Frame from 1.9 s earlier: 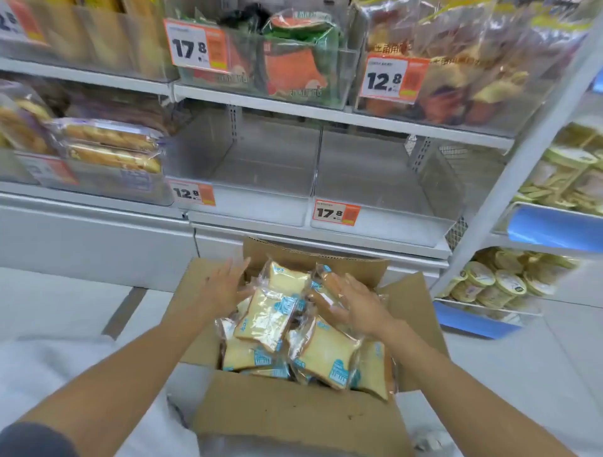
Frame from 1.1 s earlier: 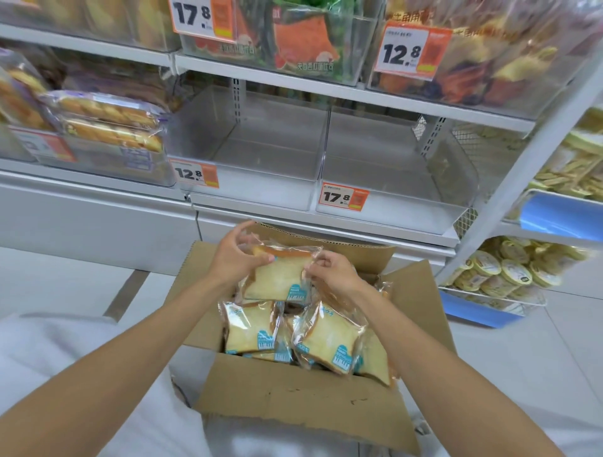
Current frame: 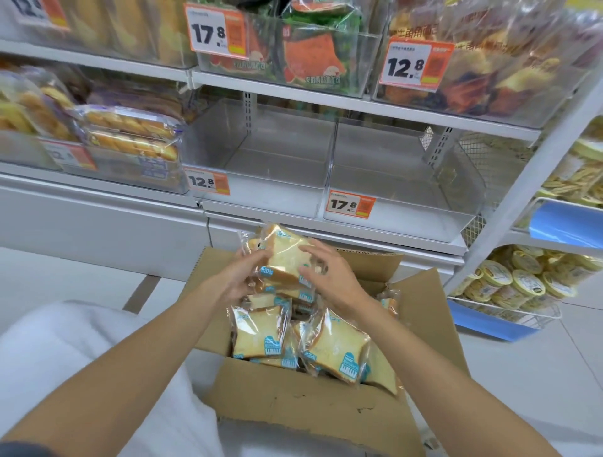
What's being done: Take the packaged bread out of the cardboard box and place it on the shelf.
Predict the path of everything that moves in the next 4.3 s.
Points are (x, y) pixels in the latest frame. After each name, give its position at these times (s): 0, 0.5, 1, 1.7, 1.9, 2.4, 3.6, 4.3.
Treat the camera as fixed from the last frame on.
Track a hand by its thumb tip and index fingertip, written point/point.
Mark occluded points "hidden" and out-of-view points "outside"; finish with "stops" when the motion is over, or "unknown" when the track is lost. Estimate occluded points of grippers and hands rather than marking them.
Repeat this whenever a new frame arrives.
packaged toast bread: (281, 257) (276, 237) (258, 156) (245, 150) (244, 148) (240, 144) (247, 145) (247, 145)
packaged toast bread: hidden (338, 295) (338, 295) hidden hidden hidden (332, 282) (324, 268)
left hand: (278, 257)/(268, 252) (264, 229)/(260, 218) (208, 125)/(211, 139) (199, 143)/(196, 134) (198, 143)/(196, 135) (199, 144)/(197, 135) (315, 263)/(307, 274) (303, 265)/(308, 240)
right hand: (297, 267)/(299, 241) (272, 246)/(289, 230) (256, 158)/(267, 155) (247, 150)/(275, 121) (248, 157)/(258, 126) (243, 158)/(245, 119) (329, 292)/(334, 283) (332, 266)/(333, 247)

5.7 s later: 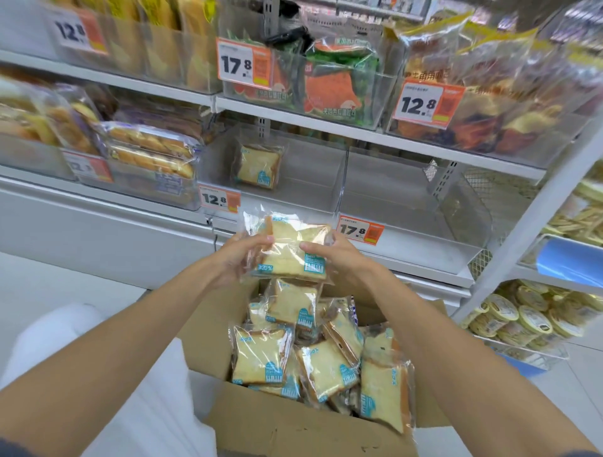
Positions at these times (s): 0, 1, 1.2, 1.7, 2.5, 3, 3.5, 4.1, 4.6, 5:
packaged toast bread: (292, 247) (252, 181) (249, 182) (245, 180) (249, 179) (249, 179) (249, 179) (249, 179) hidden hidden
packaged toast bread: (292, 303) (292, 303) (292, 303) (292, 303) (293, 303) (284, 300) (256, 303) (300, 289) (262, 196) (249, 188)
left hand: (278, 242)/(271, 237) (208, 169)/(201, 153) (208, 168)/(201, 153) (211, 171)/(202, 155) (278, 290)/(268, 290) (287, 291)/(274, 273) (256, 293)/(237, 282) (276, 252)/(272, 264) (254, 175)/(240, 172) (240, 179)/(221, 157)
right hand: (298, 250)/(313, 236) (250, 171)/(288, 141) (254, 197)/(251, 150) (240, 186)/(246, 154) (349, 312)/(347, 298) (346, 328)/(354, 320) (332, 323)/(346, 316) (303, 286)/(307, 279) (268, 187)/(285, 179) (250, 189)/(271, 176)

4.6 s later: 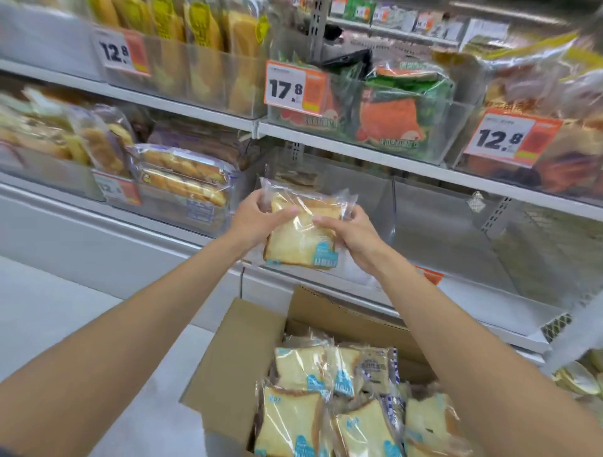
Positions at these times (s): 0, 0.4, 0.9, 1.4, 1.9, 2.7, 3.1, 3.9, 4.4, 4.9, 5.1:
packaged toast bread: (301, 231) (283, 217) (274, 216) (279, 221) (274, 222) (274, 222) (274, 222) hidden hidden hidden hidden
packaged toast bread: (301, 367) (301, 367) (301, 367) (301, 367) (301, 367) (243, 329) (242, 342) (270, 191) (285, 206) (290, 214) (284, 214)
packaged toast bread: (290, 422) (290, 422) (290, 422) (290, 422) (290, 422) (299, 374) (300, 381) (348, 194) (344, 214) stops
left hand: (297, 210)/(281, 204) (276, 210)/(256, 184) (255, 207)/(249, 188) (274, 217)/(270, 203) (275, 337)/(270, 327) (245, 321)/(241, 314) (239, 334)/(237, 320) (253, 187)/(255, 173) (268, 202)/(271, 188) (285, 205)/(291, 160) (288, 213)/(289, 184)
right hand: (312, 224)/(330, 214) (287, 222)/(308, 206) (276, 222)/(286, 198) (313, 219)/(316, 210) (343, 365)/(342, 355) (308, 351)/(312, 330) (302, 383)/(308, 349) (361, 208)/(375, 197) (349, 223)/(365, 214) (343, 225)/(360, 213) (344, 228)/(361, 216)

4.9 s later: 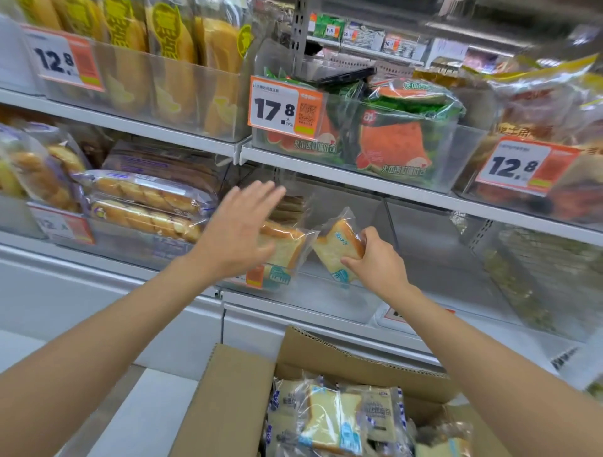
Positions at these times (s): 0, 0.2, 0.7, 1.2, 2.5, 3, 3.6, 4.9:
packaged toast bread: (281, 250) (272, 247) (262, 248) (266, 256) (267, 262) stops
packaged toast bread: (338, 248) (337, 250) (334, 256) (333, 251) (329, 224) (344, 237) (344, 237) hidden
packaged toast bread: (332, 419) (332, 419) (332, 419) (332, 419) (332, 419) (332, 419) (315, 417) (355, 238)
left hand: (276, 242)/(281, 188) (279, 249)/(277, 214) (298, 294)/(299, 252) (297, 232)/(290, 214) (304, 235)/(292, 221) (293, 368)/(293, 367) (316, 417)/(306, 399) (320, 294)/(309, 217)
right hand: (341, 258)/(359, 244) (341, 262)/(359, 247) (342, 269)/(357, 253) (338, 261)/(354, 243) (329, 240)/(337, 219) (387, 402)/(376, 392) (332, 419)/(333, 392) (366, 266)/(385, 225)

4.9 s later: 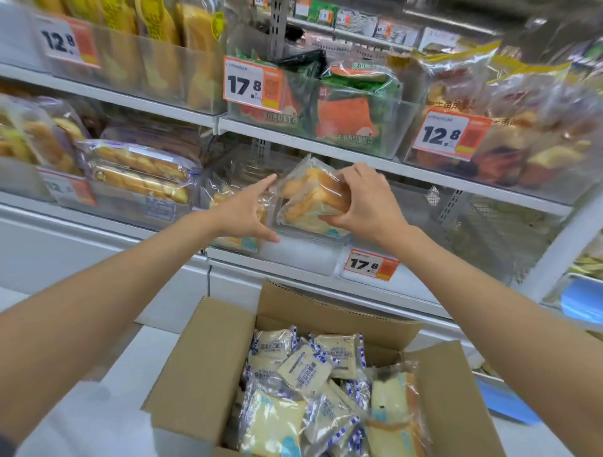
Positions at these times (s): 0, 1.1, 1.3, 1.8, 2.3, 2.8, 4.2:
packaged toast bread: (314, 196) (311, 211) stops
packaged toast bread: (273, 426) (273, 426) (273, 426) (273, 426) (275, 427) (328, 380) (311, 182)
left hand: (282, 239)/(276, 179) (268, 193)/(266, 188) (270, 195)/(265, 190) (275, 264)/(273, 266) (244, 363)/(247, 355) (332, 389)/(299, 355) (252, 216)/(245, 178)
right hand: (319, 217)/(336, 184) (296, 224)/(300, 177) (294, 220)/(300, 174) (316, 280)/(314, 276) (292, 410)/(290, 406) (394, 422)/(400, 394) (321, 211)/(339, 182)

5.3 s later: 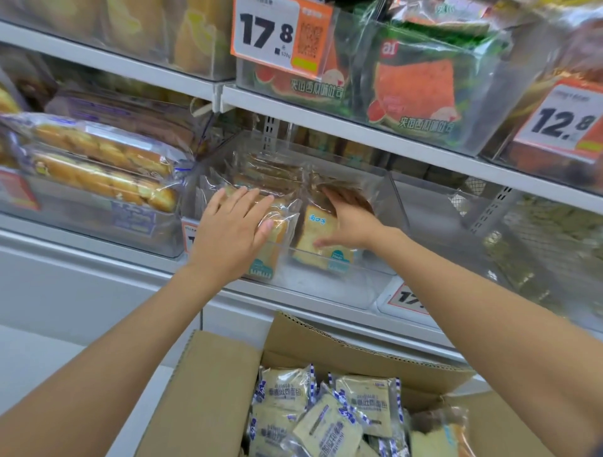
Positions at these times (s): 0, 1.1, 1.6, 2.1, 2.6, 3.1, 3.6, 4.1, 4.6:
packaged toast bread: (325, 236) (337, 242) (337, 242) (337, 242) (337, 242) (337, 242) hidden hidden hidden
packaged toast bread: (438, 440) (427, 456) (403, 435) (330, 408) (364, 401) (350, 319) (342, 209) (323, 232) (325, 256)
left hand: (268, 220)/(264, 203) (343, 412)/(343, 403) outside/(383, 391) (340, 428)/(325, 396) (353, 385)/(338, 384) (369, 345)/(334, 300) (347, 205)/(318, 183) (334, 238)/(311, 187) (332, 242)/(319, 201)
right hand: (311, 247)/(323, 184) outside/(457, 423) outside/(446, 401) outside (435, 395)/(429, 363) (414, 342)/(429, 277) (373, 201)/(397, 179) (347, 239)/(352, 211) (328, 227)/(339, 234)

